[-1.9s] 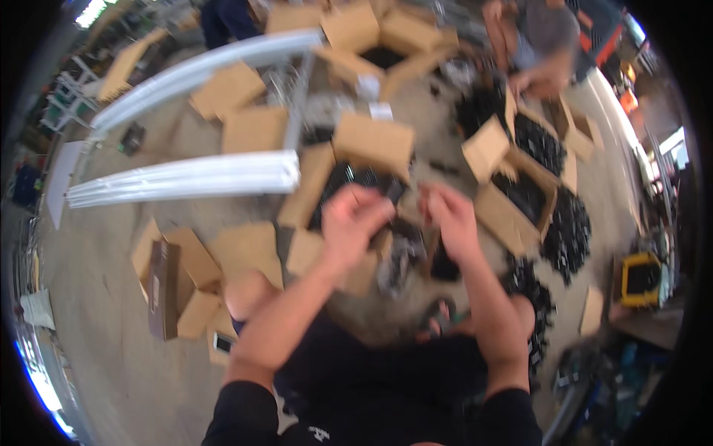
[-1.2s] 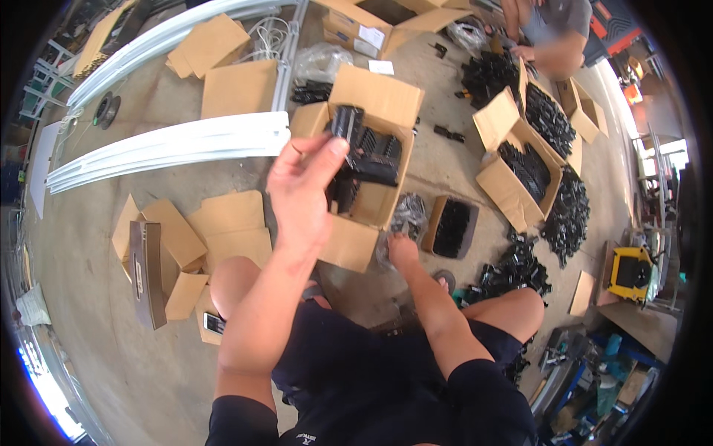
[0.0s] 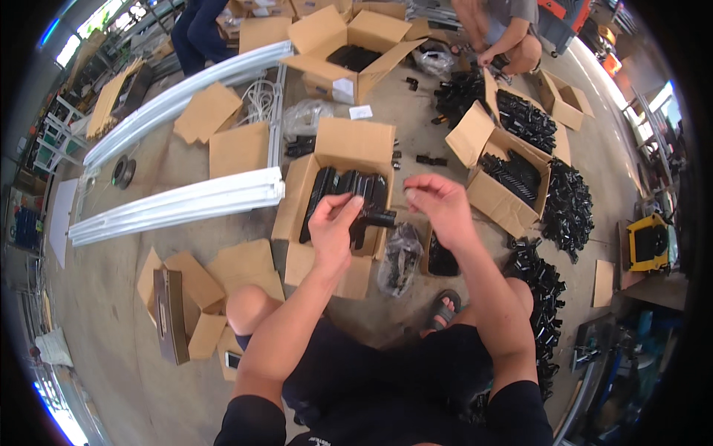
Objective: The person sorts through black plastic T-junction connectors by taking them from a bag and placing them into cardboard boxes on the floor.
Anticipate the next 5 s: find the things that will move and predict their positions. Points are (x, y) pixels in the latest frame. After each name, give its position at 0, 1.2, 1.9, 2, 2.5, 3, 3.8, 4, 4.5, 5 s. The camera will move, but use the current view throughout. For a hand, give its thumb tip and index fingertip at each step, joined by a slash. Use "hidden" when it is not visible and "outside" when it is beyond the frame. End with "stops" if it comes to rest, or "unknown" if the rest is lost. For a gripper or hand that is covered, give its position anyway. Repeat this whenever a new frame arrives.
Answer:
black T-junction connector: (365, 212) (375, 198) stops
left hand: (357, 201)/(352, 196) (369, 204)/(365, 196) (369, 207)/(363, 200) (366, 206)/(361, 200) (370, 207)/(365, 199) (369, 207)/(364, 199) (369, 205)/(365, 199) (371, 204)/(366, 195) (368, 203)/(363, 197) (359, 197)/(354, 192)
right hand: (410, 192)/(405, 186) (385, 205)/(385, 205) (385, 207)/(384, 205) (384, 207)/(384, 206) (387, 209)/(388, 206) (387, 206)/(389, 202) (385, 207)/(388, 203) (388, 206)/(389, 203) (388, 203)/(390, 203) (398, 197)/(393, 194)

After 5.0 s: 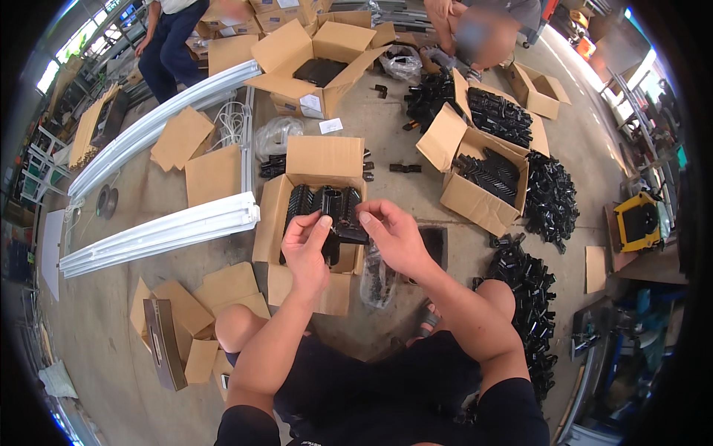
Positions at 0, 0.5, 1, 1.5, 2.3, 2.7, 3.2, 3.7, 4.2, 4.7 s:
black T-junction connector: (339, 223) (338, 216) (339, 219) (342, 208) hidden hidden hidden hidden hidden hidden
left hand: (326, 220)/(321, 216) (329, 226)/(324, 221) (331, 226)/(325, 221) (295, 203)/(300, 193) (424, 284)/(431, 295) (422, 217)/(461, 231) (294, 177)/(307, 180) (312, 215)/(304, 208) (350, 223)/(335, 218) (335, 213)/(321, 208)
right hand: (364, 217)/(360, 214) (352, 224)/(356, 224) (351, 226)/(353, 224) (347, 224)/(354, 206) (542, 393)/(544, 396) (550, 348)/(549, 350) (421, 216)/(423, 209) (349, 219)/(351, 217) (348, 246)/(350, 235) (350, 211)/(354, 201)

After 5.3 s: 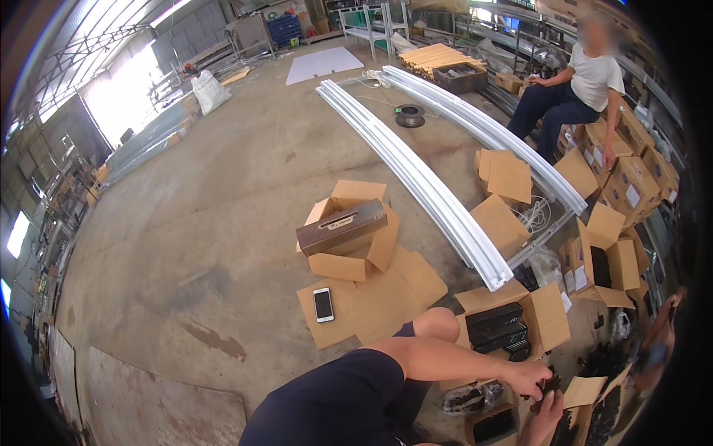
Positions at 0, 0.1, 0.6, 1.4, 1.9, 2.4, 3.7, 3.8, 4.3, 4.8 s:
black T-junction connector: (548, 387) (547, 385) (550, 376) (548, 373) (546, 373) (542, 379) (541, 384) (540, 384) (545, 384) (549, 384)
left hand: (533, 398)/(541, 388) (539, 393)/(543, 384) (543, 374)/(546, 369) (546, 375)/(556, 364) (540, 377)/(545, 376) (534, 383)/(538, 381) (528, 392)/(545, 380) (528, 392)/(545, 380) (533, 387)/(552, 373) (536, 390)/(554, 375)
right hand: (552, 392)/(554, 389) (552, 394)/(553, 390) (552, 387)/(555, 383) (535, 381)/(543, 375) (531, 382)/(550, 377) (545, 387)/(547, 381) (536, 392)/(543, 387) (535, 392)/(542, 387) (536, 392)/(549, 385) (539, 393)/(548, 387)

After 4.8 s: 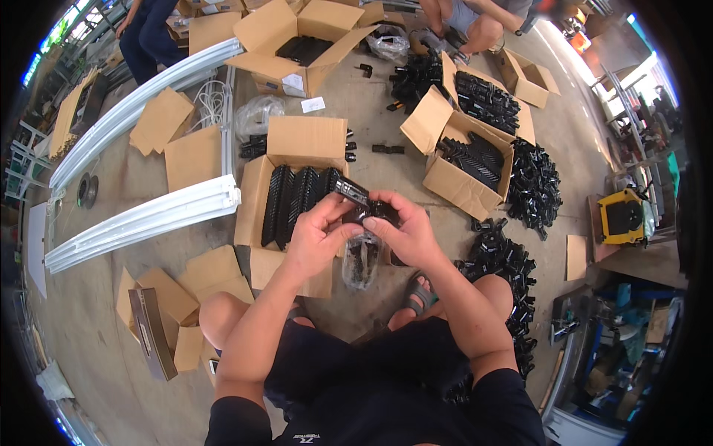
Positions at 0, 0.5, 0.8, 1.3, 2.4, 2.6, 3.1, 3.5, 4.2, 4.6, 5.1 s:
black T-junction connector: (363, 203) (354, 197) (336, 183) (333, 192) (334, 193) (334, 201) (336, 200) (330, 201) (325, 194) (299, 175) (296, 175)
left hand: (358, 227)/(354, 192) (355, 219)/(342, 181) (336, 202)/(323, 169) (335, 210)/(318, 169) (331, 212)/(309, 163) (331, 214)/(314, 166) (333, 215)/(321, 166) (332, 218)/(312, 167) (328, 211)/(318, 187) (305, 189)/(297, 174) (294, 186)/(290, 177)
right hand: (368, 222)/(369, 200) (377, 206)/(370, 192) (409, 213)/(413, 213) (396, 248)/(395, 243) (368, 196)/(365, 185) (355, 205)/(343, 197) (353, 206)/(345, 197) (351, 210)/(339, 197) (379, 179)/(376, 166) (371, 253)/(375, 251) (357, 273)/(358, 268)

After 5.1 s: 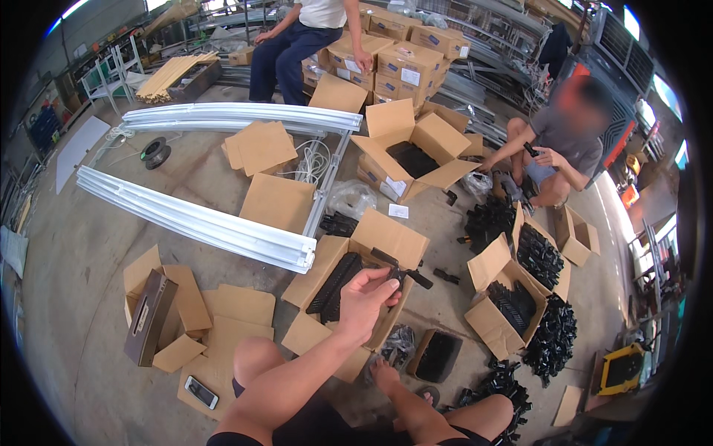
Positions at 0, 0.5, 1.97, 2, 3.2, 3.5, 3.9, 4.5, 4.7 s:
black T-junction connector: (399, 274) (392, 268) (400, 266) (402, 268) (419, 281) (424, 281) (417, 281) stops
left hand: (395, 283)/(391, 273) (390, 277)/(386, 269) (396, 273)/(393, 268) (398, 275)/(395, 270) (413, 292)/(410, 280) (414, 293)/(412, 281) (412, 293)/(409, 281) stops
right hand: (373, 371)/(376, 367) (377, 375)/(379, 371) (426, 308)/(424, 302) (430, 305)/(428, 298) (430, 284)/(427, 287) (431, 289)/(427, 289) (430, 290)/(425, 293) (426, 288)/(423, 288) (425, 289)/(422, 288)

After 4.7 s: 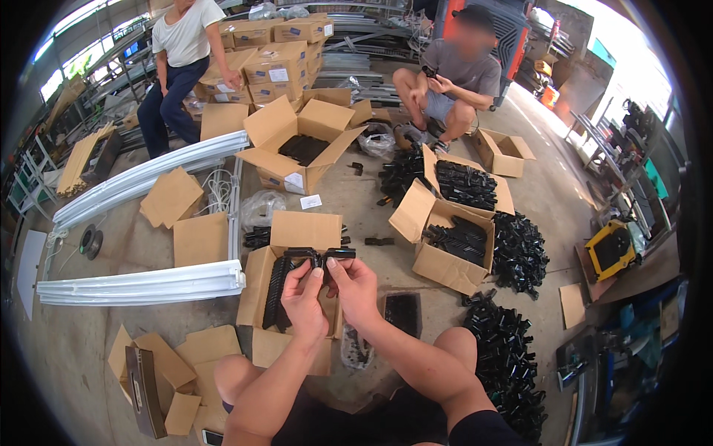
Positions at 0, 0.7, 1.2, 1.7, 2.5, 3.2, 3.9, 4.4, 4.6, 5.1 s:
black T-junction connector: (320, 258) (320, 258) (308, 256) (294, 278) (305, 281) (329, 297) (357, 401) (379, 318) (376, 307) (374, 298)
black connector half-shell: (379, 241) (379, 241) (379, 241) (379, 241) (374, 253) (321, 293) (357, 405) (383, 316) (377, 303) (375, 296)
left hand: (316, 273)/(310, 263) (317, 273)/(311, 263) (308, 271)/(301, 259) (277, 288)/(275, 259) (294, 285)/(298, 271) (323, 302)/(325, 277) (342, 417)/(376, 389) (364, 329)/(365, 296) (372, 324)/(368, 292) (374, 319)/(373, 291)
right hand: (331, 263)/(329, 263) (332, 263)/(330, 262) (347, 251)/(344, 259) (379, 267)/(384, 266) (374, 257)/(372, 257) (337, 316)/(335, 280) (374, 407)/(335, 386) (384, 340)/(380, 308) (371, 325)/(375, 292) (372, 310)/(375, 284)

